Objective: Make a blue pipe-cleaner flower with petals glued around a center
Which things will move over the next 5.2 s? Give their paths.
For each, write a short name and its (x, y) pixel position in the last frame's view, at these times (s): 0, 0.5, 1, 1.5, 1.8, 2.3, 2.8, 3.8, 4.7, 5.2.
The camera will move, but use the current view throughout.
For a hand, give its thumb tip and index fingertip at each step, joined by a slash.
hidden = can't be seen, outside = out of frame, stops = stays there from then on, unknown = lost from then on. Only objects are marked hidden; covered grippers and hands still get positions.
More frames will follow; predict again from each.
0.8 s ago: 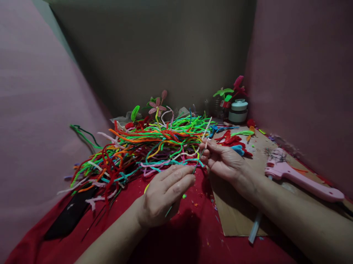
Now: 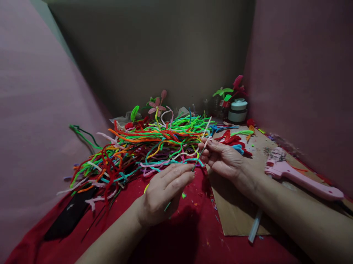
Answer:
wire stem with pale pink pipe-cleaner tip: (199, 158) (203, 154) (198, 157) (198, 152) (198, 151) (186, 164) (186, 163) (187, 162) (189, 162) (191, 161)
left hand: (183, 186)/(197, 179) (187, 189)/(200, 179) (197, 176)/(196, 172) (191, 169)/(190, 170) (187, 165)/(184, 164) (187, 164)/(187, 168) (184, 159)/(184, 164) unknown
right hand: (206, 142)/(208, 141) (207, 140)/(209, 139) (202, 149)/(198, 147) (197, 152)/(199, 153) (195, 153)/(197, 156) (185, 172)/(190, 176) (186, 169)/(190, 176) (189, 161)/(190, 162) (190, 163)/(193, 162) (191, 162)/(194, 162)

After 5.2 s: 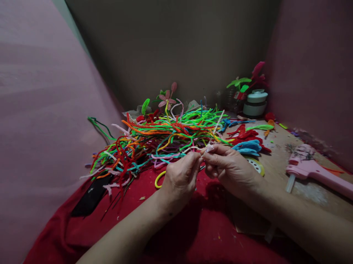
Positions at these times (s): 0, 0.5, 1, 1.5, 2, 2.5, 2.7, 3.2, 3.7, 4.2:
wire stem with pale pink pipe-cleaner tip: (204, 153) (200, 154) (190, 147) (189, 149) (192, 149) (183, 146) (180, 144) (179, 144) (181, 145) (193, 151)
yellowish tape roll: (255, 166) (255, 166) (255, 166) (244, 170) (235, 173) (197, 165) (194, 162) (194, 162) (202, 167) (196, 164)
left hand: (201, 163)/(206, 164) (202, 157)/(202, 166) (191, 150)/(193, 157) (190, 150)/(192, 156) (193, 152)/(196, 159) (187, 150)/(190, 155) (184, 147)/(185, 152) (183, 146)/(185, 153) (184, 148)/(187, 153) (195, 154)/(196, 161)
right hand: (204, 154)/(207, 155) (205, 148)/(201, 154) (219, 132)/(215, 135) (242, 168)/(240, 169) (245, 177)/(234, 155) (207, 169)/(204, 149) (200, 164)/(195, 149) (195, 164)/(188, 159) (197, 158)/(195, 162) (197, 150)/(196, 155)

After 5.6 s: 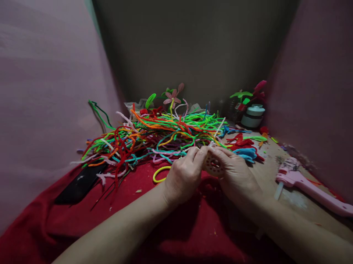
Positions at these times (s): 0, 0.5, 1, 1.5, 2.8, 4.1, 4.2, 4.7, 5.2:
wire stem with pale pink pipe-cleaner tip: (209, 148) (207, 149) (211, 153) (209, 151) (208, 155) (210, 158) (211, 159) (208, 153) (208, 153)
yellowish tape roll: (214, 164) (213, 164) (213, 166) (213, 168) stops
left hand: (203, 162)/(209, 149) (204, 156)/(209, 151) (206, 156)/(208, 155) (206, 160)/(210, 159) (210, 158)/(205, 169) (208, 160)/(204, 170) (209, 160)/(204, 170) (207, 160)/(207, 165) (206, 158)/(206, 165)
right hand: (210, 150)/(207, 149) (209, 149)/(204, 149) (212, 152)/(206, 147) (209, 153)/(206, 150) (210, 155)/(205, 153) (209, 161)/(204, 155) (210, 162)/(205, 156) (208, 154)/(204, 150) (210, 153)/(206, 152)

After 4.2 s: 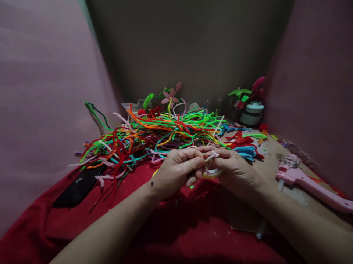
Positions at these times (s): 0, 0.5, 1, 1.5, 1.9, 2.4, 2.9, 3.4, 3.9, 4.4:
wire stem with pale pink pipe-cleaner tip: (208, 158) (205, 153) (206, 152) (204, 151) (207, 156) (208, 157) (204, 153) (201, 151) (206, 153) (208, 156)
left hand: (206, 159)/(202, 170) (205, 159)/(205, 164) (204, 158)/(205, 165) (204, 156)/(202, 164) (206, 163)/(204, 171) (207, 162)/(208, 172) (205, 158)/(202, 163) (203, 153)/(201, 159) (205, 156)/(203, 163) (206, 159)/(209, 168)
right hand: (207, 161)/(203, 156) (206, 153)/(202, 150) (208, 153)/(204, 152) (208, 152)/(203, 153) (208, 159)/(202, 154) (210, 159)/(208, 162) (206, 155)/(199, 151) (206, 159)/(200, 158) (207, 157)/(206, 156) (208, 160)/(207, 160)

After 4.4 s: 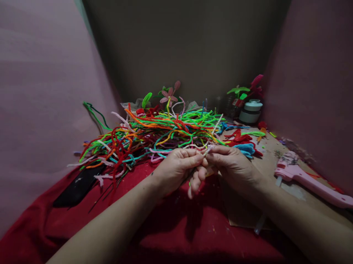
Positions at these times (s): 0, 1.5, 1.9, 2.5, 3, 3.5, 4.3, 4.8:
right hand: (206, 157)/(205, 158) (206, 158)/(204, 157) (206, 159)/(201, 155) (205, 154)/(201, 152) (205, 156)/(203, 156) (207, 155)/(206, 157) (206, 164)/(204, 150) (206, 156)/(205, 156)

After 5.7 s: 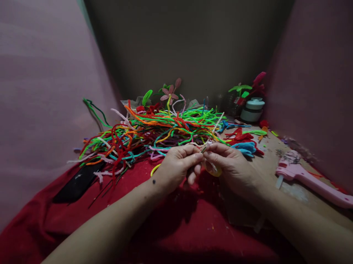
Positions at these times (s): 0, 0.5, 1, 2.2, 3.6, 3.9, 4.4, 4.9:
wire stem with pale pink pipe-cleaner tip: (203, 150) (205, 150) (204, 149) (202, 157) (201, 155) (202, 155) (202, 156) (202, 160)
yellowish tape roll: (213, 168) (216, 167) (213, 170) (221, 172) stops
scissors with red and yellow handles: (156, 170) (156, 170) (156, 170) (156, 170) (172, 180) (177, 177) (181, 176) (177, 178)
left hand: (204, 155)/(203, 164) (206, 155)/(207, 163) (200, 151)/(199, 161) (193, 154)/(193, 164) (183, 202)/(185, 206) (184, 201)/(188, 205) (191, 193)/(188, 195) (184, 200)/(179, 206)
right hand: (205, 154)/(204, 153) (207, 154)/(208, 155) (203, 155)/(200, 157) (205, 160)/(207, 165) stops

